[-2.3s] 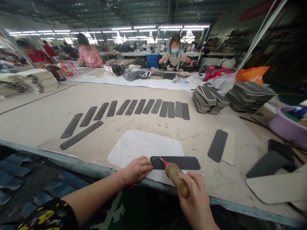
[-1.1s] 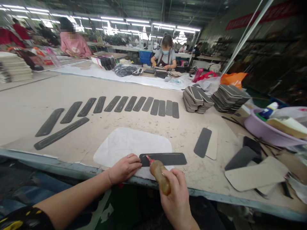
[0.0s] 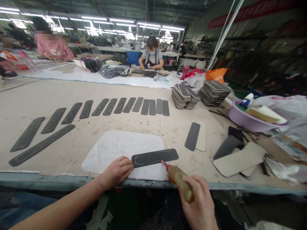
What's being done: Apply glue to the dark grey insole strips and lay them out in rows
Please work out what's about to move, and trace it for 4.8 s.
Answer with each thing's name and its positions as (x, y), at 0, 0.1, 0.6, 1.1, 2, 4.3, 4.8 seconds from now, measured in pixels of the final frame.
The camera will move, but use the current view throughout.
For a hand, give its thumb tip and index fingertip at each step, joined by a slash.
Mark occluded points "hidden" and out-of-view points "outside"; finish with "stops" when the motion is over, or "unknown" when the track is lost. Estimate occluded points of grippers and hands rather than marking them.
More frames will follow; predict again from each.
glue bottle with red nozzle: (179, 181) (188, 179) (154, 184) (168, 176) (195, 171) hidden hidden
dark grey insole strip: (155, 157) (156, 157) (156, 157) (156, 157) (160, 157) (31, 147) (38, 148)
left hand: (131, 169)/(135, 169) (131, 169)/(135, 169) (131, 169)/(135, 169) (131, 168)/(134, 169) (132, 168)/(136, 169) (40, 162)/(41, 164) (36, 164)/(43, 161)
right hand: (183, 187)/(184, 178) (190, 185)/(194, 176) (164, 192)/(157, 182) (175, 183)/(172, 175) (197, 175)/(199, 169) unknown

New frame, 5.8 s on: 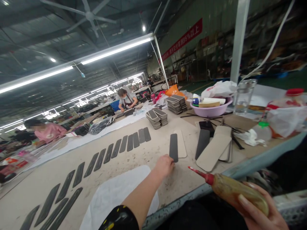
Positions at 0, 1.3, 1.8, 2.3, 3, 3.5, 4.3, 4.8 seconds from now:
glue bottle with red nozzle: (234, 192) (229, 191) (199, 193) (169, 194) (141, 198) (157, 181) (155, 182) (141, 196)
dark grey insole strip: (174, 147) (177, 152) (167, 161) (150, 178) stops
left hand: (172, 164)/(172, 165) (167, 168)/(167, 167) (153, 175)/(153, 178) (127, 206)/(132, 200) (129, 206)/(135, 201) (129, 206)/(135, 200) (129, 206)/(135, 200) (129, 206)/(134, 203)
right hand: (241, 197)/(246, 185) (234, 197)/(240, 185) unknown

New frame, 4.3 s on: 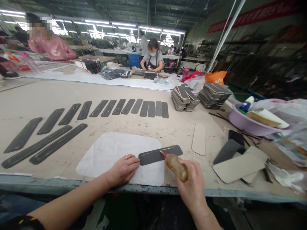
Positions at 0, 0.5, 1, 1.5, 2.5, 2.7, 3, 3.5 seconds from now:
glue bottle with red nozzle: (176, 166) (156, 171) (165, 181) (190, 171) (185, 168) (176, 173) (202, 163) (204, 168)
left hand: (135, 168)/(141, 166) (135, 168)/(139, 168) (136, 168)/(140, 167) (135, 168)/(141, 166) (136, 166)/(142, 164) (137, 166)/(143, 164) (140, 164)/(143, 165) (140, 163)/(144, 164)
right hand: (177, 170)/(180, 162) (160, 175)/(161, 167) (168, 184)/(170, 176) (193, 175)/(196, 167) (188, 174)/(187, 165) (183, 177)/(182, 169) (203, 165)/(207, 160) (205, 170)/(209, 164)

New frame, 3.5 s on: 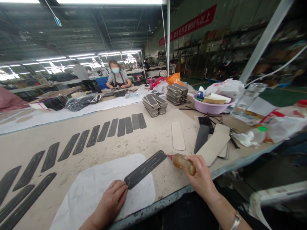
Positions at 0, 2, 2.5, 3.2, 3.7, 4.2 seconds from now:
glue bottle with red nozzle: (183, 164) hidden hidden (252, 170) (270, 169) (263, 173)
dark grey insole strip: (145, 169) (100, 163) (89, 153) stops
dark grey insole strip: (201, 139) (201, 139) (201, 139) (201, 139) (201, 134) (172, 130)
left hand: (126, 190)/(130, 188) (73, 181)/(76, 182) (63, 170)/(64, 172) (174, 144)/(174, 145) (198, 148)/(193, 145) (173, 135)/(169, 131)

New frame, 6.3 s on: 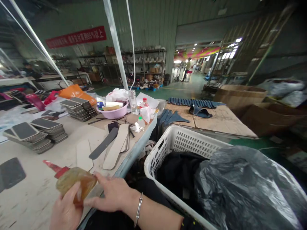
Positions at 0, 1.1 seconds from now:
glue bottle with red nozzle: (75, 182) (45, 185)
right hand: (85, 205)/(95, 172) (215, 184)/(215, 178)

